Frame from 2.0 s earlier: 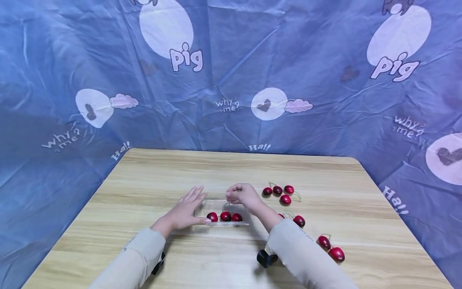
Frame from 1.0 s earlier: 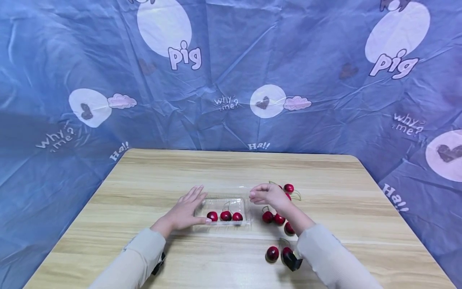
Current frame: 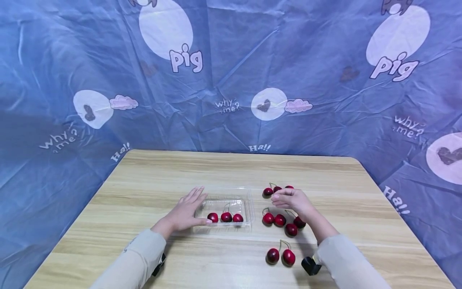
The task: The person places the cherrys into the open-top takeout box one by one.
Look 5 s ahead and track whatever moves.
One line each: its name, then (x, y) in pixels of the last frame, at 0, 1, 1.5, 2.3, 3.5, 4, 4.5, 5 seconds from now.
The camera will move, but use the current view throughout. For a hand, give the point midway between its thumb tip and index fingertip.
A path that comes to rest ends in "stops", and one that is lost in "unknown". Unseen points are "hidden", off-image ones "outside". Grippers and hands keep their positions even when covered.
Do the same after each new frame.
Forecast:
pair of red cherries: (295, 226) (295, 226) (295, 226) (295, 226) (294, 226) (293, 225) (294, 220) (292, 215)
right hand: (279, 198) (295, 199) (298, 201) (295, 208) (297, 213) (298, 212) (299, 208) (298, 202)

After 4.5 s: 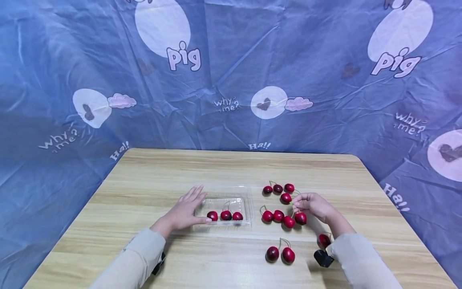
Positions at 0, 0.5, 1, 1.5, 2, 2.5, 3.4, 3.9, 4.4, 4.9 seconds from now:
pair of red cherries: (295, 220) (293, 215) (280, 208) (268, 205) (256, 203) (245, 201) (229, 200) (223, 202) (217, 205) (214, 207)
right hand: (299, 207) (299, 201) (289, 193) (278, 190) (267, 189) (255, 187) (239, 187) (232, 190) (227, 192) (224, 195)

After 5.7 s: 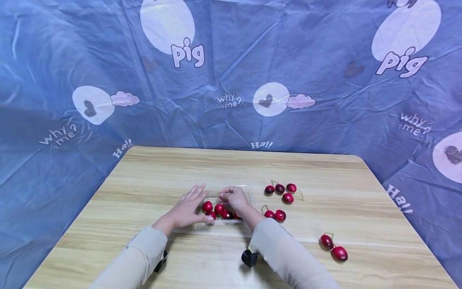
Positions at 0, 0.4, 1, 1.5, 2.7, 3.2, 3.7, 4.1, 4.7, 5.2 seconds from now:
right hand: (223, 196) (225, 192) (230, 188) (241, 189) (274, 193) (286, 200) (298, 205) (302, 213) (301, 224) (298, 234)

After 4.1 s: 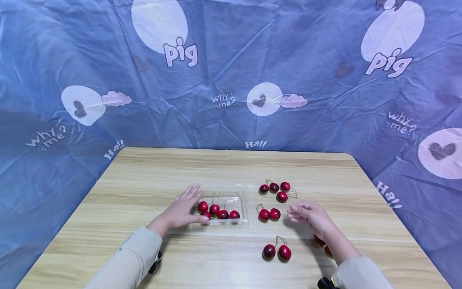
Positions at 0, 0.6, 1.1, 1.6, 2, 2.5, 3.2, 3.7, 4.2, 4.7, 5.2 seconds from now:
pair of red cherries: (276, 252) (276, 252) (276, 252) (276, 252) (278, 256) (277, 255) (270, 241) (261, 227) (252, 213) (241, 202) (231, 200)
right hand: (295, 210) (295, 222) (291, 231) (287, 236) (285, 238) (285, 238) (281, 226) (276, 213) (267, 200) (258, 191) (247, 188)

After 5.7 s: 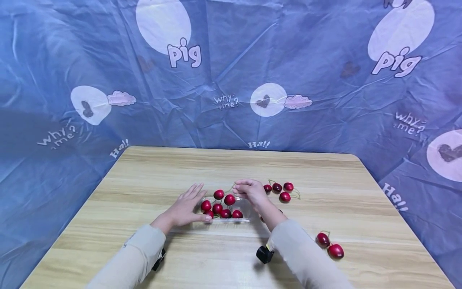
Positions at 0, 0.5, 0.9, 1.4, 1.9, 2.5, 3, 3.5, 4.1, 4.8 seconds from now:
pair of red cherries: (224, 197) (219, 196) (217, 197) stops
right hand: (240, 186) (234, 185) (230, 186) (227, 189) (228, 189) (231, 186) (240, 184) (249, 186) (258, 192) (275, 199)

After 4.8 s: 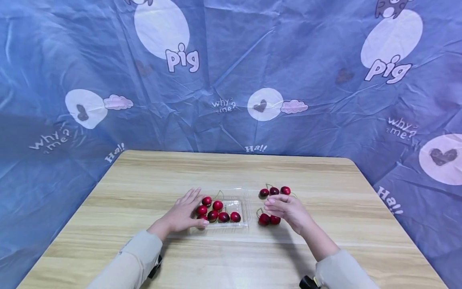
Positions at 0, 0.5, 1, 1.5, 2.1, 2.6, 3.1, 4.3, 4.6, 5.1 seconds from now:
pair of red cherries: (327, 248) (327, 248) (327, 248) (327, 248) (327, 248) (327, 248) (327, 248) (322, 249) (319, 244) (306, 235)
right hand: (273, 202) (290, 205) (308, 210) (328, 216) (342, 225) (344, 233) (336, 241) (330, 232) (328, 227) (317, 219)

